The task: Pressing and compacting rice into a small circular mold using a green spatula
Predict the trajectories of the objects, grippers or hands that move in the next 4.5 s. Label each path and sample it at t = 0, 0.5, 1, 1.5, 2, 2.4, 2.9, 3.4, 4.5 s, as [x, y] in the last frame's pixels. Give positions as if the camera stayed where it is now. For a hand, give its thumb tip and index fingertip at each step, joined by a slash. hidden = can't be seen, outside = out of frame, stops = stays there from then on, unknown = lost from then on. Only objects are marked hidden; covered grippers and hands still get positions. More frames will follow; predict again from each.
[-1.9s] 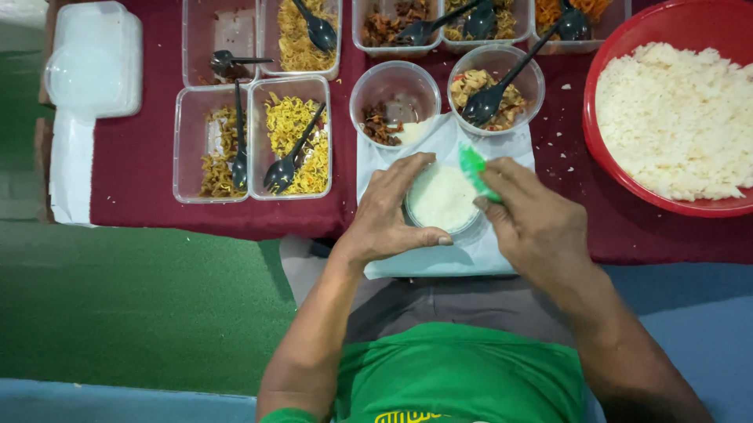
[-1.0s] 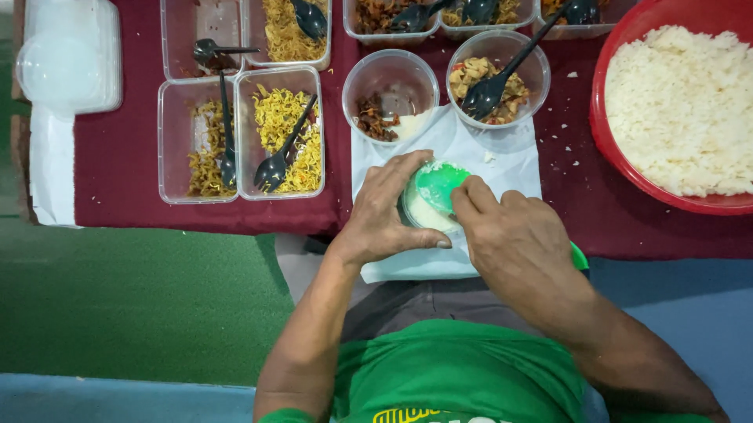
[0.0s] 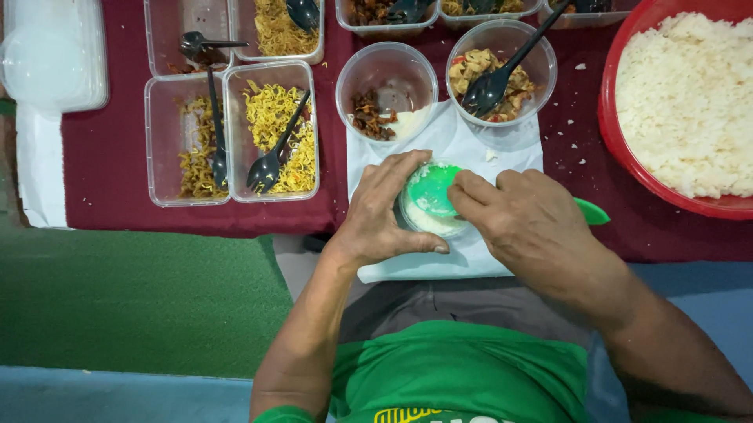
green plastic rice spatula: [440, 192] [436, 193] [514, 185] [486, 162] [449, 207] [451, 198] [442, 193] stops
right hand: [476, 210]/[459, 196] [477, 203]/[451, 194] [486, 197]/[506, 167] [479, 179]/[485, 151] [455, 237]/[455, 212] [467, 229]/[463, 207] [483, 228]/[464, 207] [481, 229]/[469, 222] [471, 216]/[455, 200]

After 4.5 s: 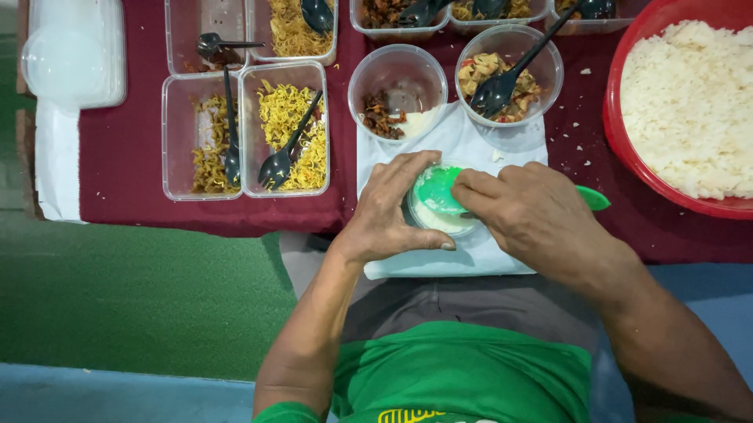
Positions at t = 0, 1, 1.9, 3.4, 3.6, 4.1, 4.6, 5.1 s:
green plastic rice spatula: [444, 190] [532, 186] [485, 146] [450, 193] [449, 192] [448, 194] stops
right hand: [477, 212]/[462, 197] [495, 202]/[523, 200] [472, 162]/[476, 144] [482, 224]/[476, 214] [484, 227]/[474, 214] [488, 228]/[478, 221] [487, 213]/[468, 201] [481, 203]/[459, 197]

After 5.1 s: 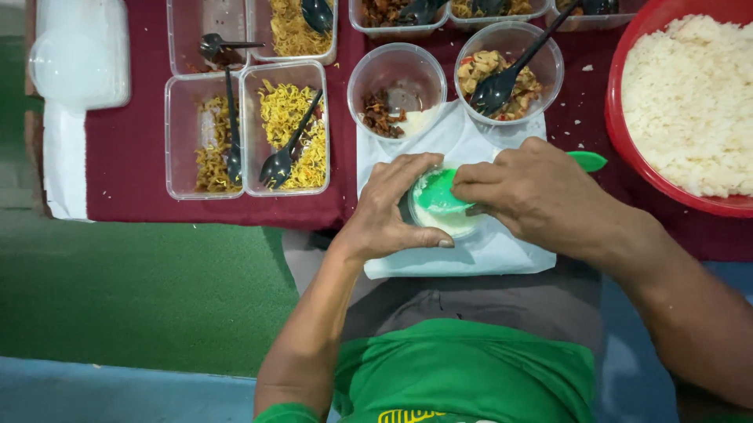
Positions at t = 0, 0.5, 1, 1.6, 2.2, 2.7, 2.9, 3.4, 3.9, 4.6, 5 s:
green plastic rice spatula: [444, 192] [466, 183] [464, 201] [447, 195] [441, 195] [442, 194] [449, 193] [517, 188] [496, 150] [487, 148] [491, 178]
right hand: [480, 200]/[458, 194] [492, 210]/[473, 188] [495, 230]/[475, 206] [480, 216]/[468, 199] [477, 201]/[461, 193] [477, 210]/[451, 199] [478, 215]/[454, 204] [485, 210]/[509, 206] [484, 174]/[493, 159] [477, 167]/[485, 144] [487, 203]/[494, 178]

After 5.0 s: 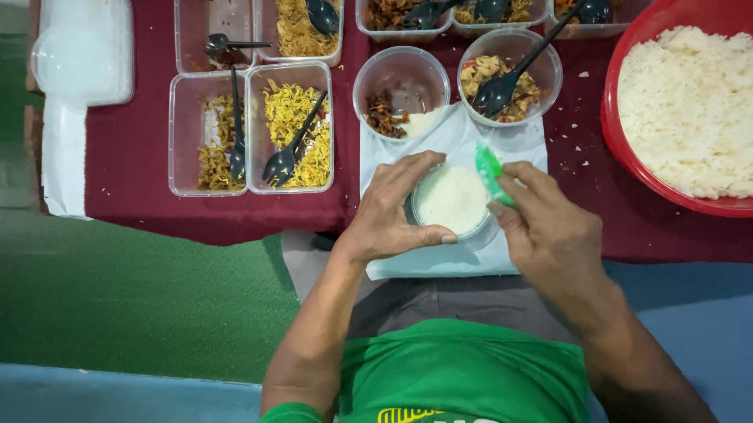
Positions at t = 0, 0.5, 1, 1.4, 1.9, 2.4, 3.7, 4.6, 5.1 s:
green plastic rice spatula: [492, 177] [459, 199] [454, 194] [452, 195] [451, 194] [449, 195] [445, 195] [446, 198] [532, 166]
right hand: [489, 202]/[495, 177] [473, 231]/[471, 207] [484, 229]/[472, 202] [491, 232]/[472, 203] [485, 228]/[477, 220] [484, 229]/[474, 216] [492, 210]/[472, 210] [480, 206]/[456, 199] [526, 191]/[526, 177]

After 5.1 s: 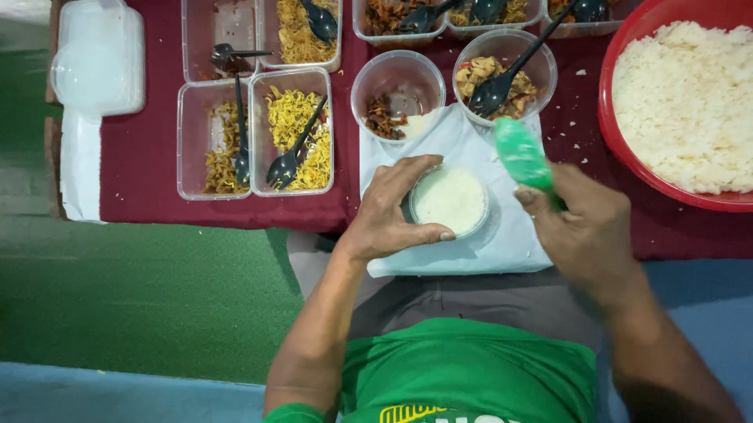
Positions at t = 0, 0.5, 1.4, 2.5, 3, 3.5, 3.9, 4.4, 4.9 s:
green plastic rice spatula: [527, 162] [503, 175] [498, 155] [453, 206] [453, 196] [449, 195] stops
left hand: [451, 239]/[437, 160] [452, 237]/[438, 158] [453, 239]/[439, 160] [451, 254]/[438, 161] stops
right hand: [522, 188]/[522, 174] [486, 204]/[499, 205] [488, 179]/[496, 191] [476, 235]/[467, 221] [481, 229]/[474, 217] [480, 230]/[474, 222] [485, 229]/[477, 223] [494, 224]/[475, 212] [493, 203]/[459, 196]

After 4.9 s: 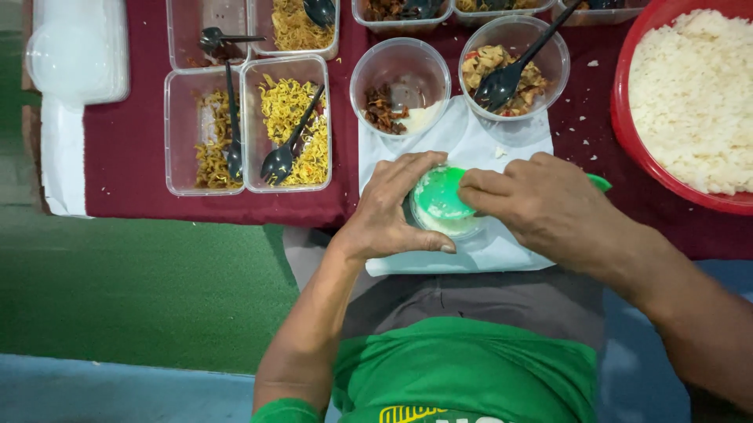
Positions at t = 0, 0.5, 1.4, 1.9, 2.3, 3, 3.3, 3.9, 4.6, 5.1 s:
green plastic rice spatula: [448, 194] [471, 188] [491, 165] [455, 201] [451, 195] [448, 193] [447, 193] [441, 194] [510, 190] [496, 147]
right hand: [498, 202]/[464, 194] [505, 210]/[481, 192] [480, 184]/[487, 162] [471, 229]/[469, 206] [487, 226]/[472, 203] [486, 226]/[472, 209] [482, 218]/[467, 200] [488, 202]/[452, 195] [478, 204]/[507, 172] [482, 166]/[496, 177]

